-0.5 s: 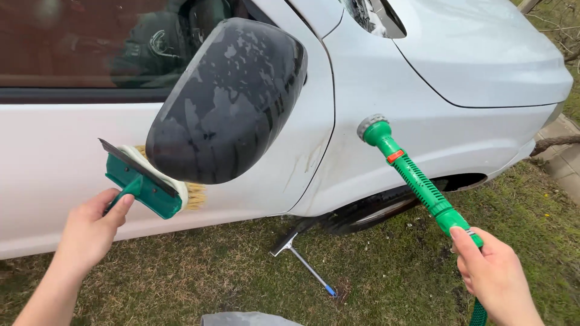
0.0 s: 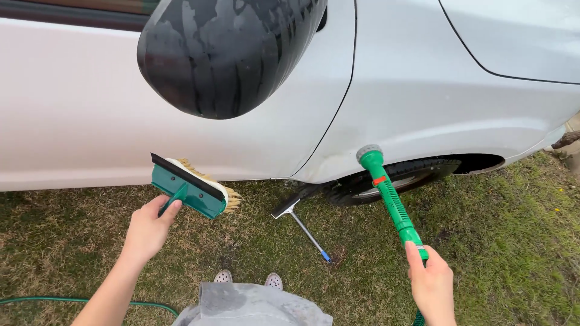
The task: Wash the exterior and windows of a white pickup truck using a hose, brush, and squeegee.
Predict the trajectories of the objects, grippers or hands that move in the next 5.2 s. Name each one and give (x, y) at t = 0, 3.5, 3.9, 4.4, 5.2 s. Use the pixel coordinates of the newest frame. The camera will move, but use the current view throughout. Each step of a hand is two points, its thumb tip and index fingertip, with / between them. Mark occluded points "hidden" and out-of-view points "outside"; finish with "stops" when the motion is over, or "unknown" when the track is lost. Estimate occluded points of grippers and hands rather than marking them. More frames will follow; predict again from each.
green scrub brush with tan bristles: (190, 188) outside outside outside outside
green garden hose with spray nozzle: (391, 201) hidden outside (60, 2) (191, 80)
left hand: (179, 202)/(175, 209) outside outside outside outside

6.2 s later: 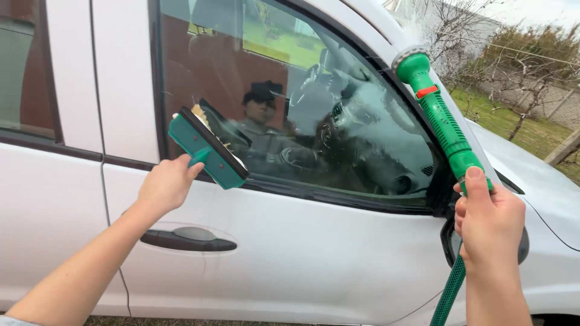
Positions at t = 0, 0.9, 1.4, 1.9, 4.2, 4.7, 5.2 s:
green scrub brush with tan bristles: (208, 149) (99, 208) (86, 283) outside outside outside outside
green garden hose with spray nozzle: (442, 122) (247, 88) (223, 67) (186, 165) hidden (245, 125) (67, 272)
left hand: (199, 163)/(186, 170) (81, 230)/(78, 242) (76, 305)/(73, 316) outside outside outside outside
right hand: (471, 167)/(457, 189) (296, 130)/(296, 156) (271, 117)/(271, 144) (234, 188)/(240, 209) unknown

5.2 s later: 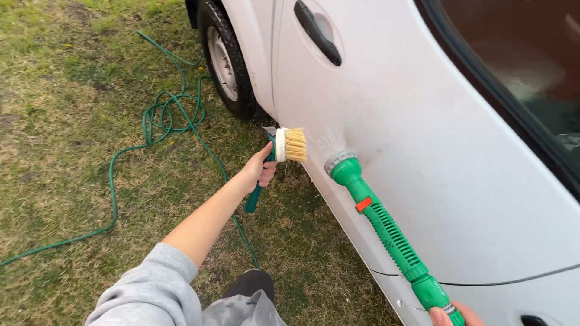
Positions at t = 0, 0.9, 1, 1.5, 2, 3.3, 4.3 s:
green scrub brush with tan bristles: (279, 148) (235, 123) (238, 110) (233, 114) (232, 138) (316, 278) (396, 302)
green garden hose with spray nozzle: (388, 234) (312, 206) (355, 218) (396, 156) outside outside outside
left hand: (271, 142)/(265, 165) (226, 119)/(208, 130) (229, 112)/(211, 121) (229, 118)/(216, 126) (230, 143)/(219, 149) (308, 280)/(292, 286) (390, 305)/(370, 306)
right hand: (421, 306)/(425, 297) (322, 244)/(332, 252) (354, 265)/(365, 275) (368, 214)/(375, 229) outside outside outside

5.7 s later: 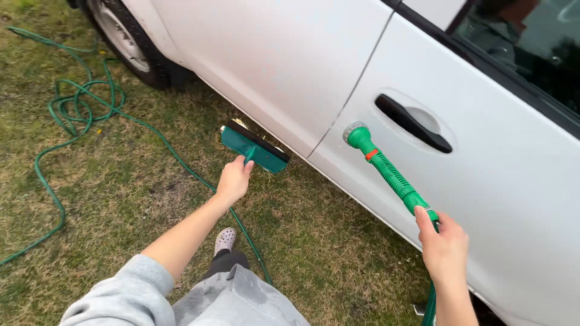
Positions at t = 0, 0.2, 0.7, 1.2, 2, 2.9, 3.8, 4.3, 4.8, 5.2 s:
green scrub brush with tan bristles: (254, 148) (225, 142) (126, 126) (123, 68) (164, 26) outside (208, 50) (174, 99) (137, 144) (122, 164)
green garden hose with spray nozzle: (390, 172) (360, 124) (249, 27) outside outside outside (330, 72) (276, 182) (242, 200) (207, 204)
left hand: (250, 162)/(244, 166) (216, 153)/(213, 160) (105, 126)/(107, 137) (96, 62)/(96, 74) (136, 14)/(135, 22) outside (170, 29)/(173, 32) (145, 93)/(147, 95) (128, 143)/(129, 145) (118, 164)/(113, 169)
right hand: (418, 209)/(422, 225) (377, 156)/(383, 172) (219, 23)/(232, 46) outside outside outside (237, 24)/(252, 50) (216, 168)/(219, 185) (193, 188)/(198, 200) (167, 192)/(167, 204)

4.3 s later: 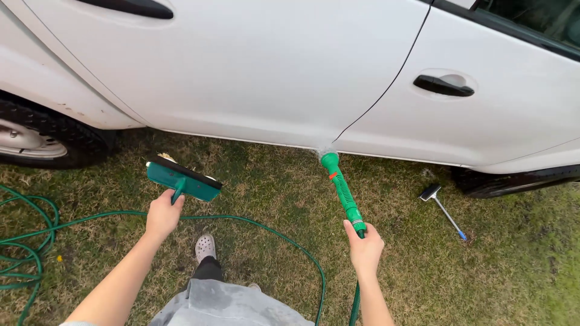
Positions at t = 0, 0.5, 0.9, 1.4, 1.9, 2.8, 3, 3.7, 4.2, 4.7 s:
green scrub brush with tan bristles: (184, 179) (161, 246) (152, 275) (168, 256) (184, 257) (191, 246) (191, 246) (191, 246) (191, 246) hidden
green garden hose with spray nozzle: (343, 192) (319, 223) (279, 247) (254, 268) (251, 269) (239, 267) (242, 266) (242, 243) (242, 243) hidden
left hand: (181, 197)/(177, 197) (169, 254)/(171, 255) (162, 279)/(160, 287) (178, 268)/(171, 269) (187, 269)/(182, 270) (232, 241)/(244, 244) (234, 242)/(246, 244) (244, 258)/(242, 268) (349, 243)/(362, 238) (418, 233)/(419, 231)
right hand: (347, 223)/(355, 233) (326, 250)/(334, 255) (277, 268)/(284, 277) (240, 280)/(244, 288) (240, 279)/(243, 285) (231, 286)/(233, 288) (233, 281)/(235, 283) (252, 277)/(262, 273) (362, 262)/(374, 255) (433, 262)/(434, 260)

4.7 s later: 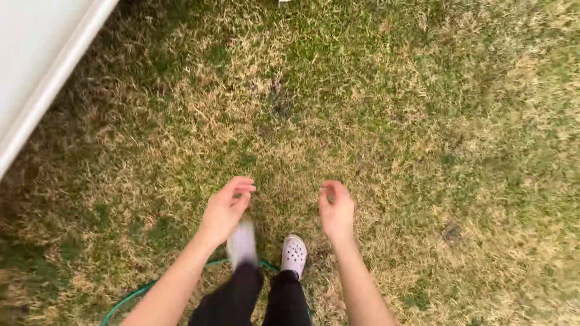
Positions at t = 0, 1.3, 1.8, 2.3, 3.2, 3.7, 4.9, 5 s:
left hand: (245, 196)/(248, 184) (296, 12)/(289, 15) (270, 65)/(254, 65) unknown
right hand: (319, 195)/(321, 186) (361, 49)/(357, 48) outside unknown

